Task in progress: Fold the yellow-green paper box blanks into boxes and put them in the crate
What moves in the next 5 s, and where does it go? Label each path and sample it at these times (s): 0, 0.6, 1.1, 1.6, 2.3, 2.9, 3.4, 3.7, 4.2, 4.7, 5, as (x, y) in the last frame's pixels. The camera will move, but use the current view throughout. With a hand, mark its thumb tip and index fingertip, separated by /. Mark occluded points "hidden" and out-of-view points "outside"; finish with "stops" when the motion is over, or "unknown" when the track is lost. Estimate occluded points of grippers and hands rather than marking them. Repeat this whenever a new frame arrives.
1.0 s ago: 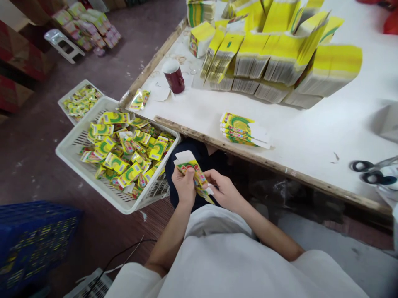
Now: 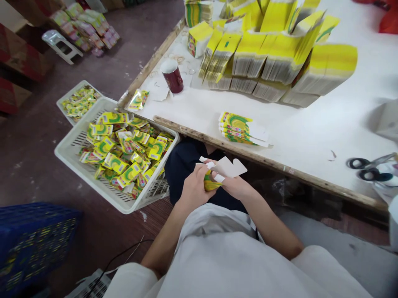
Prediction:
yellow-green paper box: (213, 177) (210, 173) (209, 171) (181, 160) (138, 144) (138, 144) (138, 144) (138, 144) (138, 144) (138, 144) hidden
yellow-green paper box: (238, 123) (238, 123) (238, 123) (239, 125) (194, 162) (201, 165) (210, 170) (211, 174) (206, 173) (196, 160) (137, 156)
left hand: (216, 185)/(212, 165) (209, 182)/(203, 160) (214, 181)/(205, 159) (150, 162)/(165, 156) (184, 175)/(195, 157) (184, 167)/(189, 156) (215, 182)/(208, 159) (214, 186)/(211, 167) (210, 181)/(203, 165) (201, 170)/(190, 156) (165, 160)/(179, 157)
right hand: (210, 175)/(202, 161) (217, 174)/(206, 159) (218, 179)/(209, 172) (244, 134)/(248, 128) (210, 173)/(215, 166) (223, 164)/(223, 165) (216, 165)/(218, 149) (209, 174)/(205, 154) (214, 176)/(204, 163) (212, 172)/(217, 147) (243, 134)/(247, 131)

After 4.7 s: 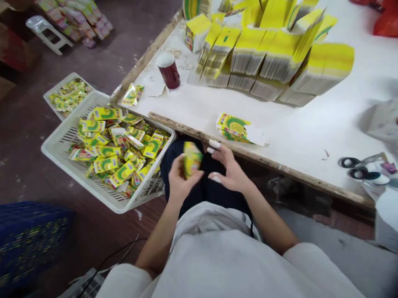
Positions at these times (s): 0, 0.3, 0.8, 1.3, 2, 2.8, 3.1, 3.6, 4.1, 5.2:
yellow-green paper box: (192, 159) (130, 155) (130, 155) (130, 155) (130, 155) (130, 155) (130, 155) (130, 155) hidden hidden
yellow-green paper box: (235, 127) (236, 126) (234, 124) (183, 168) (200, 169) (208, 173) (206, 168) (205, 169) (133, 149) (133, 149)
yellow-green paper box: hidden hidden hidden (235, 126) (235, 126) (235, 126) (235, 126) (235, 126) (236, 126) (209, 164)
left hand: (197, 169)/(186, 155) (160, 158)/(174, 156) (193, 166)/(195, 160) (164, 169)/(186, 161) (207, 190)/(194, 157) (211, 180)/(207, 167) (206, 179)/(198, 160) (211, 180)/(203, 161) (184, 163)/(184, 158) (194, 188)/(187, 150)
right hand: (208, 171)/(214, 145) (240, 133)/(244, 130) (240, 136)/(247, 131) (193, 185)/(198, 172) (212, 174)/(203, 178) (204, 173)/(197, 156) (213, 170)/(202, 157) (206, 181)/(206, 156) (240, 136)/(249, 133) (223, 164)/(218, 170)

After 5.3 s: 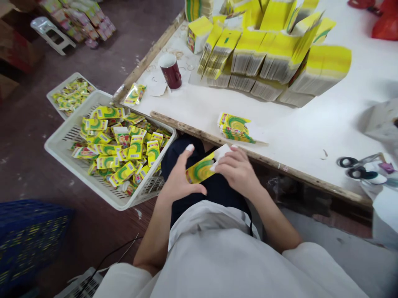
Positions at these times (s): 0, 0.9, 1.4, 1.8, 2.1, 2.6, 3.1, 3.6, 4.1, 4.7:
yellow-green paper box: (205, 167) (208, 164) (206, 166) (208, 165) (177, 153) (120, 152) stops
yellow-green paper box: (236, 124) (236, 124) (236, 124) (236, 124) (236, 124) (238, 123) (184, 166) (207, 161) (211, 173) (205, 168)
left hand: (208, 191)/(196, 150) (205, 176)/(202, 159) (211, 175)/(203, 158) (212, 177)/(205, 161) (181, 159)/(173, 153) (180, 158)/(187, 157) (166, 161)/(185, 160) (175, 163)/(187, 150) (216, 182)/(207, 162) (205, 177)/(199, 161)
right hand: (219, 167)/(213, 174) (214, 166)/(211, 148) (215, 172)/(205, 156) (216, 175)/(207, 165) (220, 155)/(221, 139) (242, 135)/(251, 130) (191, 189)/(198, 170) (225, 160)/(219, 161) (210, 165)/(209, 152) (212, 171)/(203, 157)

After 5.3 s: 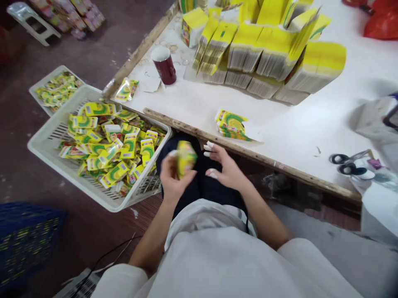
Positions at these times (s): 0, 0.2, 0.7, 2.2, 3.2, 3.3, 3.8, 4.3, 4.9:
yellow-green paper box: (185, 159) (163, 162) (101, 172) stops
yellow-green paper box: (233, 121) (232, 123) (236, 121) (204, 173) (199, 172) (200, 174) (175, 156) (151, 139) (151, 139)
yellow-green paper box: hidden hidden hidden (232, 120) (232, 120) (232, 120) (233, 122) (229, 123) (193, 164)
left hand: (189, 168)/(176, 151) (133, 160)/(146, 150) (183, 166)/(185, 149) (210, 181)/(201, 165) (203, 182)/(198, 164) (203, 184)/(199, 166) (142, 159)/(158, 156) (177, 165)/(186, 154) (187, 166)/(186, 163)
right hand: (205, 169)/(207, 147) (238, 133)/(240, 128) (235, 138)/(247, 130) (204, 165)/(196, 157) (210, 173)/(202, 171) (210, 177)/(203, 176) (238, 132)/(240, 128) (230, 140)/(239, 132) (204, 167)/(204, 165)

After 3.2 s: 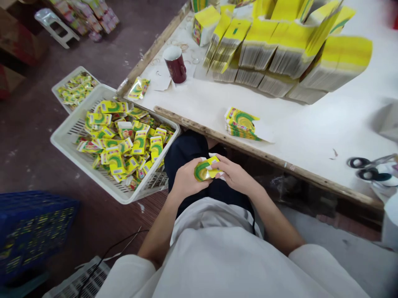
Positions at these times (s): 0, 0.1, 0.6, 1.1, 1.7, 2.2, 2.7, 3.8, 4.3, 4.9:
yellow-green paper box: (206, 170) (207, 171) (184, 153) (161, 136) stops
yellow-green paper box: (243, 118) (243, 118) (242, 121) (238, 121) (201, 161) (209, 167) (213, 166) (205, 164) (149, 130) (149, 130)
yellow-green paper box: hidden hidden hidden hidden (244, 116) (244, 116) (244, 116) (244, 116) (245, 117) (185, 166)
left hand: (210, 180)/(205, 162) (210, 182)/(206, 164) (151, 155)/(166, 152) (186, 162)/(194, 151) (195, 162)/(194, 160) (215, 185)/(206, 156) (219, 177)/(208, 163) (209, 173)/(198, 154) (181, 155)/(181, 152) (177, 160)/(193, 163)
right hand: (217, 171)/(209, 169) (217, 175)/(210, 174) (247, 131)/(250, 127) (238, 138)/(248, 131) (212, 165)/(211, 162) (213, 170)/(206, 166) (215, 154)/(212, 145) (212, 173)/(214, 147) (246, 131)/(253, 127) (194, 187)/(201, 171)

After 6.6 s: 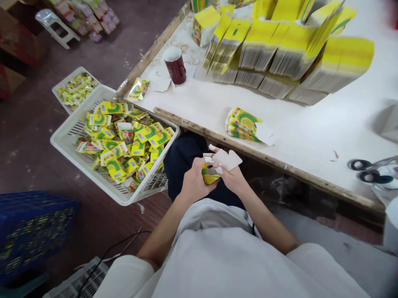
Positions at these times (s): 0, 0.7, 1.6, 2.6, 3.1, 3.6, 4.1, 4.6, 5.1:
yellow-green paper box: (212, 170) (208, 168) (147, 151) (155, 155) stops
yellow-green paper box: (247, 119) (247, 119) (247, 121) (191, 163) (211, 168) (215, 171) (208, 171) (210, 170) (214, 169)
left hand: (218, 180)/(209, 161) (213, 178)/(205, 159) (150, 157)/(160, 150) unknown
right hand: (213, 163)/(208, 149) (216, 169)/(204, 155) (250, 131)/(254, 127) (200, 180)/(203, 166) (226, 167)/(216, 172) (215, 161)/(202, 156) (213, 173)/(202, 157) (221, 172)/(215, 177) (218, 174)/(214, 171)

